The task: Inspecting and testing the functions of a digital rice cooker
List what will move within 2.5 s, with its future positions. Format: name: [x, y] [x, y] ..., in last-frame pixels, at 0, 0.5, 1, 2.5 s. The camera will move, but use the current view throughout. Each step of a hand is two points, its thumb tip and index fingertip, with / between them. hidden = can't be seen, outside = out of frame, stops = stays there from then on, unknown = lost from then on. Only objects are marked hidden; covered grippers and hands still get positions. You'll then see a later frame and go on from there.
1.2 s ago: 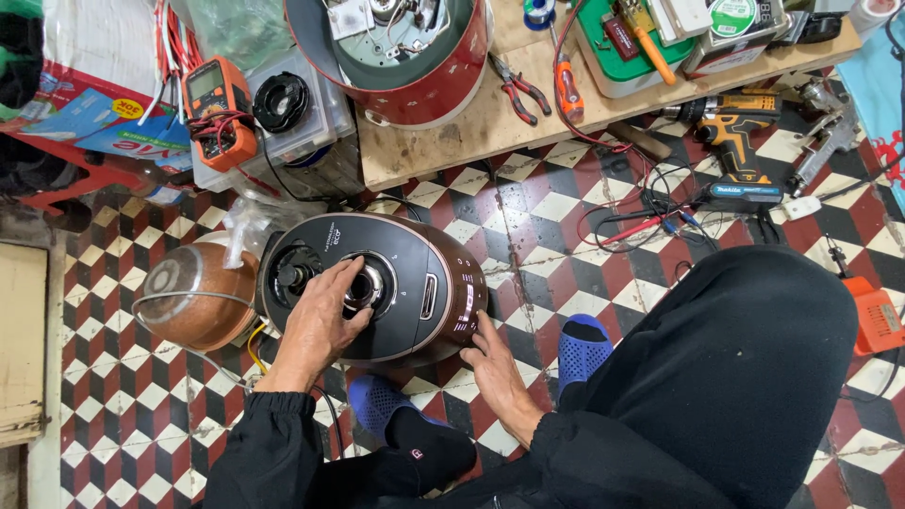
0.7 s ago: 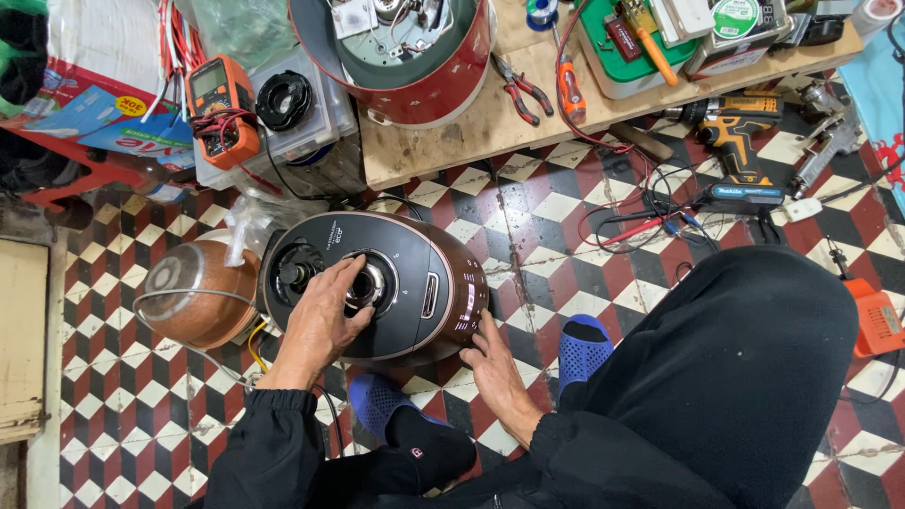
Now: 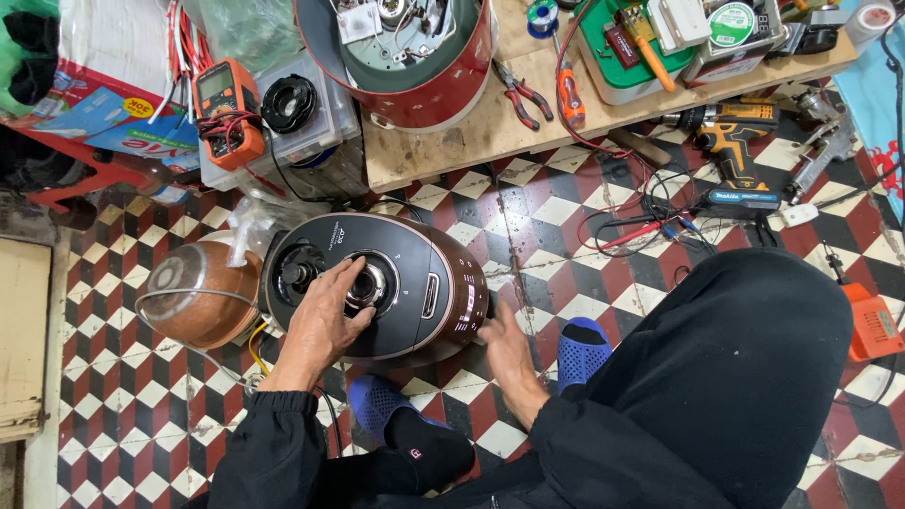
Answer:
black and copper digital rice cooker: [375, 288] [378, 291] [370, 288] [357, 276]
left hand: [373, 314]/[363, 259] [287, 326]/[278, 336] [306, 331]/[316, 326] [289, 317]/[309, 320]
right hand: [481, 334]/[500, 300] [494, 287]/[486, 287] [486, 285]/[472, 287] [473, 274]/[462, 274]

